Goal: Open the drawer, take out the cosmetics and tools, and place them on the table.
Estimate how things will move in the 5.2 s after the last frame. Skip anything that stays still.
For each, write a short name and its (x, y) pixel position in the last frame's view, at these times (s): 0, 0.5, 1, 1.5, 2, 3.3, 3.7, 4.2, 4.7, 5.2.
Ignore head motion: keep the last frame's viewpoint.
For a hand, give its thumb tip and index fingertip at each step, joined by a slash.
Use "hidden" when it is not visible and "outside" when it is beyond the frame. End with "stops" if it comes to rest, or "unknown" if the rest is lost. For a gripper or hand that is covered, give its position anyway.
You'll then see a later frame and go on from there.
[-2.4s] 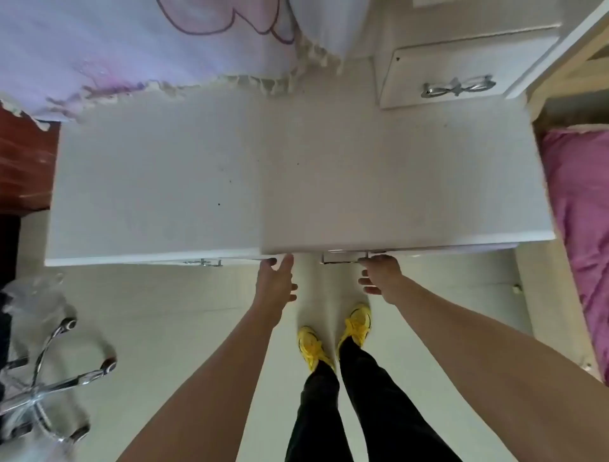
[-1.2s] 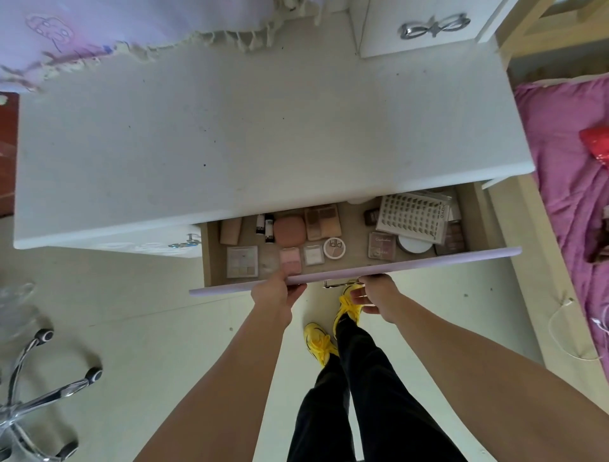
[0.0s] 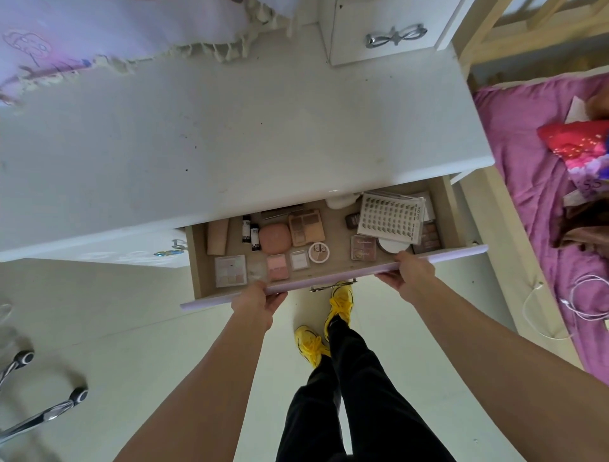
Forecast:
false eyelash tray: (390, 218) (390, 218) (387, 222) (369, 231) (339, 239) (348, 149) (355, 136) (361, 128) (375, 122) (386, 123)
round white-lidded powder jar: (393, 245) (393, 245) (393, 245) (393, 245) (388, 239) (438, 125) (434, 111) (432, 94) (431, 89) (427, 74)
left hand: (270, 286)/(266, 288) (314, 276)/(317, 284) (359, 226)/(358, 224) (354, 239)/(349, 238) (326, 257)/(319, 251) (350, 171)/(338, 163) (362, 154)/(352, 160) (348, 136)/(329, 145) (373, 127)/(351, 109) (383, 132)/(354, 104)
right hand: (392, 258)/(397, 262) (412, 246)/(414, 253) (420, 208)/(422, 203) (418, 211)/(412, 216) (391, 248)/(393, 219) (445, 120)/(452, 125) (438, 103)/(443, 107) (442, 78)/(451, 70) (431, 103)/(435, 62) (427, 88)/(433, 48)

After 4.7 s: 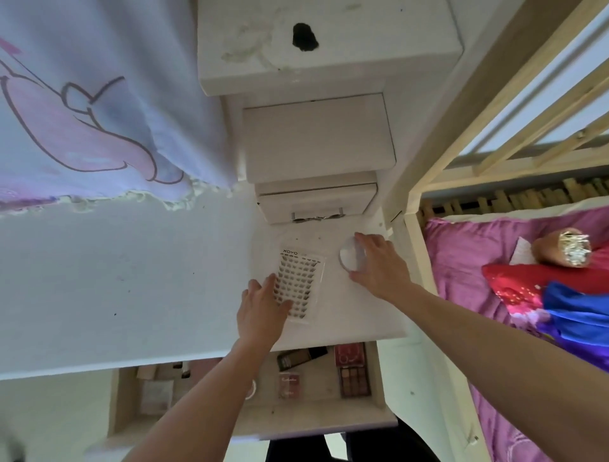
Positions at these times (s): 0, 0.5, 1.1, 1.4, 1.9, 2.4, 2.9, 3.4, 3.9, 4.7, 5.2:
round white-lidded powder jar: (354, 255) (353, 240) (358, 239) stops
square mirrored compact: (349, 354) (349, 354) (349, 354) (349, 354) (350, 349) (351, 344) (346, 351) (337, 370) (366, 301) (357, 297) (358, 297)
small four-pan pink eyeshadow palette: (289, 385) (289, 385) (289, 385) (289, 385) (289, 385) (289, 385) (291, 389) (280, 381) (262, 336) (251, 304) (252, 306)
left hand: (288, 298)/(274, 273) (299, 300)/(277, 268) (280, 326)/(272, 319) (264, 380)/(263, 378) (268, 396)/(267, 383) (282, 389)/(287, 373) (283, 391)/(289, 386) (274, 385)/(276, 381) (254, 338)/(261, 330) (237, 301)/(249, 287) (241, 303)/(242, 291)
right hand: (349, 274)/(358, 234) (348, 257)/(359, 219) (348, 329)/(350, 315) (338, 383)/(338, 372) (339, 351)/(337, 352) (352, 377)/(345, 355) (345, 345)/(343, 348) (337, 369)/(347, 368) (357, 301)/(357, 282) (353, 293)/(351, 275) (349, 316)/(352, 299)

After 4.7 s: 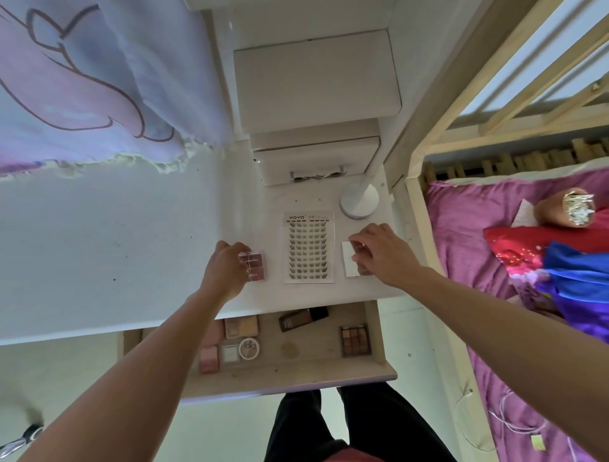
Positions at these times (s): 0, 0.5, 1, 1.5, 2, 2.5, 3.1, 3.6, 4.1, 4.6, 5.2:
nine-pan brown eyeshadow palette: (355, 340) (355, 340) (355, 340) (351, 341) (338, 349) (283, 312) (218, 278) stops
foundation bottle with black cap: (304, 318) (304, 318) (304, 318) (307, 317) (292, 338) (182, 322) (136, 281) (145, 281) (158, 278) stops
left hand: (237, 263)/(248, 250) (241, 265)/(241, 253) (269, 346)/(269, 335) (295, 332)/(293, 310) (284, 358)/(276, 347) (177, 347)/(171, 341) (132, 301)/(120, 297) (145, 288)/(140, 293) (159, 287)/(150, 293) (160, 332)/(160, 338) (195, 370)/(194, 373)
right hand: (354, 253)/(352, 236) (350, 275)/(353, 258) (350, 347)/(349, 339) (352, 344)/(346, 323) (336, 348)/(341, 343) (272, 309)/(285, 309) (209, 264)/(208, 250) (198, 281)/(203, 256) (211, 294)/(200, 256) (239, 340)/(244, 338) (273, 340)/(270, 313)

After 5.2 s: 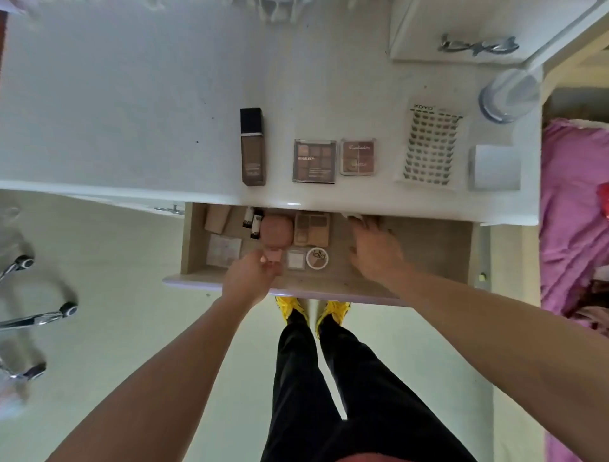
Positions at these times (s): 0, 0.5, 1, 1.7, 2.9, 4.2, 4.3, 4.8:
white oval bottle: (353, 216) (353, 222) (361, 236) (360, 246) (323, 215) (216, 156) stops
rectangular silver palette: hidden hidden hidden (316, 217) (182, 185) (169, 160) stops
left hand: (271, 262)/(266, 266) (302, 230)/(298, 220) (320, 232)/(314, 214) (310, 216)/(305, 212) (160, 192)/(166, 174) (158, 162)/(142, 154) (151, 160)/(140, 150) (208, 227)/(202, 221)
right hand: (353, 251)/(353, 223) (357, 234)/(369, 210) (362, 251)/(370, 225) (359, 259)/(370, 236) (313, 221)/(331, 210) (215, 143)/(224, 148) (225, 134)/(234, 145) (317, 220)/(322, 233)

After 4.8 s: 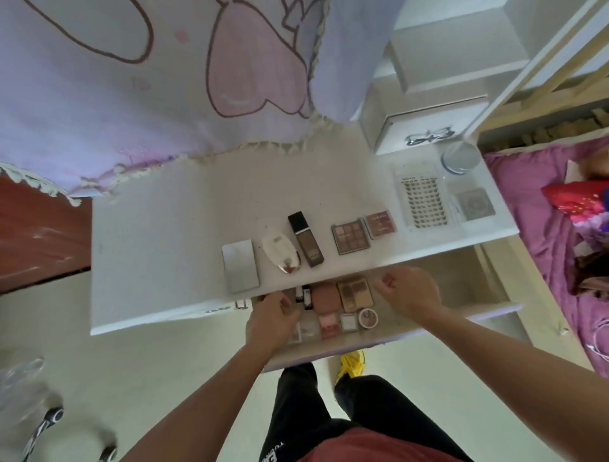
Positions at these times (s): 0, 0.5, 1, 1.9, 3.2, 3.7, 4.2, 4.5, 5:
tan contour palette: (355, 294) (353, 295) (385, 285) (399, 298) (207, 279) stops
small round concealer pot: (368, 318) (368, 318) (368, 318) (342, 320) (161, 292) stops
tiny square white eyeshadow case: (349, 322) (349, 322) (349, 322) (349, 322) (349, 322) (349, 322) (349, 322) (349, 322) (328, 332)
left hand: (296, 310)/(291, 307) (320, 340)/(316, 334) (348, 324)/(346, 314) (345, 318)/(340, 313) (154, 291)/(158, 281) (151, 292)/(148, 284) (211, 320)/(212, 313) (268, 342)/(274, 337) (285, 334)/(296, 315)
right hand: (376, 279)/(382, 287) (366, 301)/(354, 276) (392, 285)/(395, 283) (405, 299)/(413, 301) (203, 264)/(206, 257) (205, 260)/(208, 254) (257, 276)/(264, 266) (329, 320)/(332, 317) (330, 327)/(324, 321)

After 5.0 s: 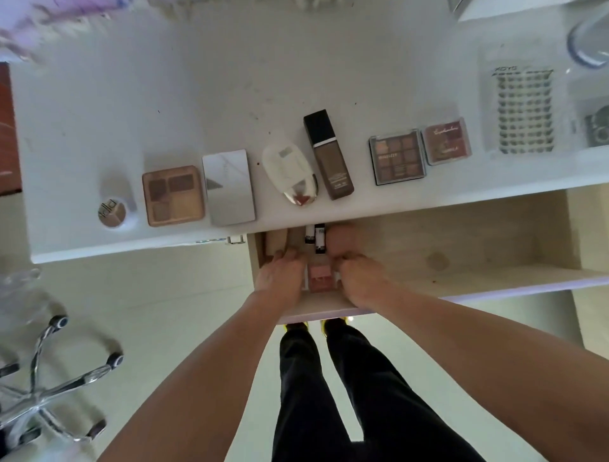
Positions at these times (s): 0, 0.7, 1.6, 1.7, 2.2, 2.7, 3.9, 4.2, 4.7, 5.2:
clear square pastel palette: (299, 276) (304, 271) (15, 224) (23, 218) (65, 218) stops
tiny square white eyeshadow case: (339, 277) (355, 275) (179, 190) (162, 182) (103, 157) (79, 172) (60, 168) stops
rounded pink compact: (344, 239) (344, 239) (344, 239) (344, 239) (344, 239) (344, 239) (344, 239) (344, 238) (352, 250) (377, 266)
beige cosmetic tube: (276, 242) (276, 242) (276, 242) (276, 242) (276, 242) (276, 242) (276, 242) (276, 242) (293, 243) (309, 244)
left hand: (287, 280)/(302, 257) (289, 267)/(291, 263) outside (8, 209)/(3, 201) (51, 204)/(43, 196) (31, 211)/(27, 207) (278, 291)/(275, 287) (278, 277)/(280, 268) (295, 224)/(291, 206) (304, 256)/(310, 241)
right hand: (344, 276)/(336, 267) (359, 272)/(360, 273) (146, 180)/(161, 182) (127, 170)/(137, 165) (69, 149)/(77, 143) (51, 152)/(62, 149) (359, 271)/(360, 263) (356, 255)/(355, 233) (353, 259)/(359, 229) (377, 275)/(384, 260)

